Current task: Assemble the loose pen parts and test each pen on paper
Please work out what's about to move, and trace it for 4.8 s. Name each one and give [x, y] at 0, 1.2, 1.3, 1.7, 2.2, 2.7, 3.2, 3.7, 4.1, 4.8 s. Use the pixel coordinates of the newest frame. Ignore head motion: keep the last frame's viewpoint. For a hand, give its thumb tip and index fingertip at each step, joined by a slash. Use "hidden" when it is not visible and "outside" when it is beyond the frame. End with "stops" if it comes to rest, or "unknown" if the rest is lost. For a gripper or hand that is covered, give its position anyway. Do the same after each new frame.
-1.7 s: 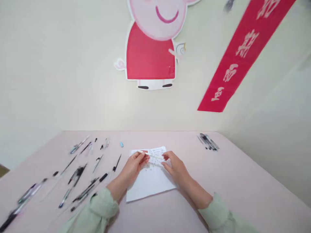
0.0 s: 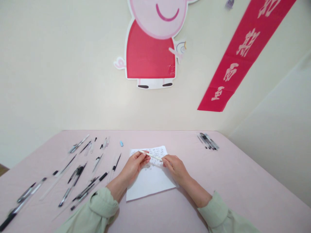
white pen: [152, 155] [152, 155] [152, 155] [152, 155] [152, 155] [152, 155] [152, 155] [153, 156] [170, 155] [172, 164]

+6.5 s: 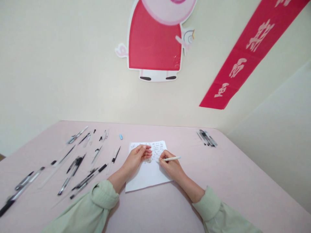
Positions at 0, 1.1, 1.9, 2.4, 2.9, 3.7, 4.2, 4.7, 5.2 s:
white pen: [169, 159] [170, 158] [170, 158] [170, 158] [176, 154] [175, 155] [176, 153] stops
light blue pen cap: [121, 137] [121, 137] [121, 137] [121, 137] [121, 137] [121, 137] [121, 137] [136, 145] [152, 155]
left hand: [147, 145]/[150, 148] [147, 145]/[150, 148] [147, 145]/[150, 148] [147, 145]/[150, 148] [147, 145]/[150, 148] [147, 145]/[150, 148] [149, 149]/[151, 151] [125, 135]/[120, 134] [151, 155]/[153, 154]
right hand: [160, 159]/[162, 161] [161, 159]/[163, 161] [162, 158]/[164, 160] [163, 158]/[164, 161] [165, 152]/[167, 156] [165, 155]/[166, 156] [167, 151]/[167, 154] stops

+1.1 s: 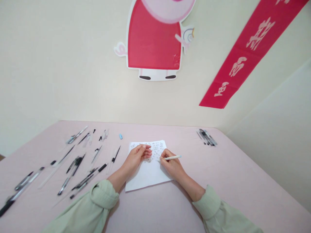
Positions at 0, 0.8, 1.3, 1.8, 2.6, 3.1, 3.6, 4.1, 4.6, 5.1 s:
white pen: [170, 158] [170, 158] [170, 158] [176, 154] [175, 155] [176, 153] [175, 152] [176, 152] [175, 155] [174, 156]
light blue pen cap: [121, 137] [121, 137] [121, 137] [121, 137] [121, 137] [121, 137] [136, 145] [153, 155] hidden hidden
left hand: [147, 144]/[150, 148] [147, 144]/[150, 148] [147, 144]/[150, 148] [147, 144]/[150, 148] [147, 145]/[150, 148] [149, 148]/[151, 150] [124, 135]/[120, 134] [151, 155]/[153, 153] [155, 167]/[160, 166] [155, 167]/[160, 165]
right hand: [161, 158]/[163, 161] [162, 158]/[164, 160] [163, 158]/[164, 160] [165, 152]/[167, 155] [165, 154]/[166, 155] [167, 151]/[167, 154] [166, 151]/[166, 155] [167, 152]/[168, 154] [167, 156]/[168, 159] [167, 156]/[167, 159]

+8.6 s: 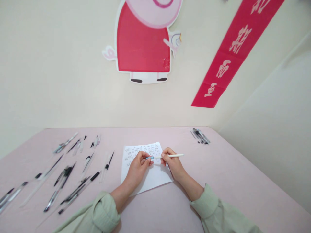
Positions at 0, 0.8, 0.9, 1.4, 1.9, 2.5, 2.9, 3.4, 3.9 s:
white pen: [173, 156] [164, 156] [164, 156] [163, 155] [161, 154] [200, 137] [197, 136] [196, 137] [196, 137]
light blue pen cap: [150, 158] [152, 163] [152, 163] [151, 163] [148, 158] [195, 130] [193, 130] [191, 132] [191, 132]
left hand: [152, 158]/[149, 158] [157, 164]/[157, 166] [157, 164]/[158, 167] [156, 163]/[157, 167] [154, 158]/[153, 159] [154, 159]/[155, 159] [155, 160]/[156, 161] [155, 161]/[157, 163] [153, 162]/[157, 166]
right hand: [161, 154]/[164, 157] [166, 149]/[165, 154] [165, 150]/[165, 155] [164, 150]/[163, 155] [169, 152]/[167, 151] [203, 142]/[201, 142] [200, 141]/[200, 140] [200, 142]/[200, 142] [173, 142]/[171, 143]

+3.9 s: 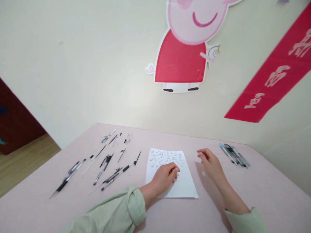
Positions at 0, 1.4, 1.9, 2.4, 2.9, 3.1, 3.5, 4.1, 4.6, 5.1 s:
thin black ink refill: [138, 157] [139, 157] [148, 164] [157, 172] [160, 163] [161, 163] [160, 162] [164, 162] [169, 156] [164, 158]
clear pen barrel: [133, 164] hidden hidden hidden hidden hidden [134, 157] [153, 172] [143, 160] [144, 160]
left hand: [176, 170]/[180, 175] [135, 161]/[135, 163] [151, 168]/[151, 171] [150, 177]/[149, 178] [150, 170]/[149, 174] [138, 160]/[138, 160] [132, 156]/[131, 158] [154, 162]/[153, 160] [147, 157]/[145, 159] [149, 158]/[147, 159]
right hand: [199, 154]/[197, 154] [174, 159]/[172, 162] [150, 165]/[149, 170] [162, 165]/[160, 167] [159, 166]/[156, 168] [160, 165]/[157, 164] [160, 166]/[156, 166] [165, 160]/[163, 157] [178, 151]/[170, 155] [174, 152]/[165, 156]

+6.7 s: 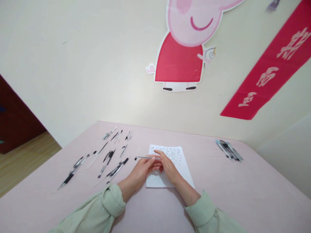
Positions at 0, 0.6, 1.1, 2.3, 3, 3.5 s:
clear pen barrel: [150, 158] [146, 160] [144, 161] [151, 156] stops
small black pen end plug: [136, 159] [136, 159] hidden [162, 156] stops
right hand: [161, 155]/[155, 152] [138, 152]/[137, 153] [123, 152]/[126, 151] [163, 157]/[163, 156] stops

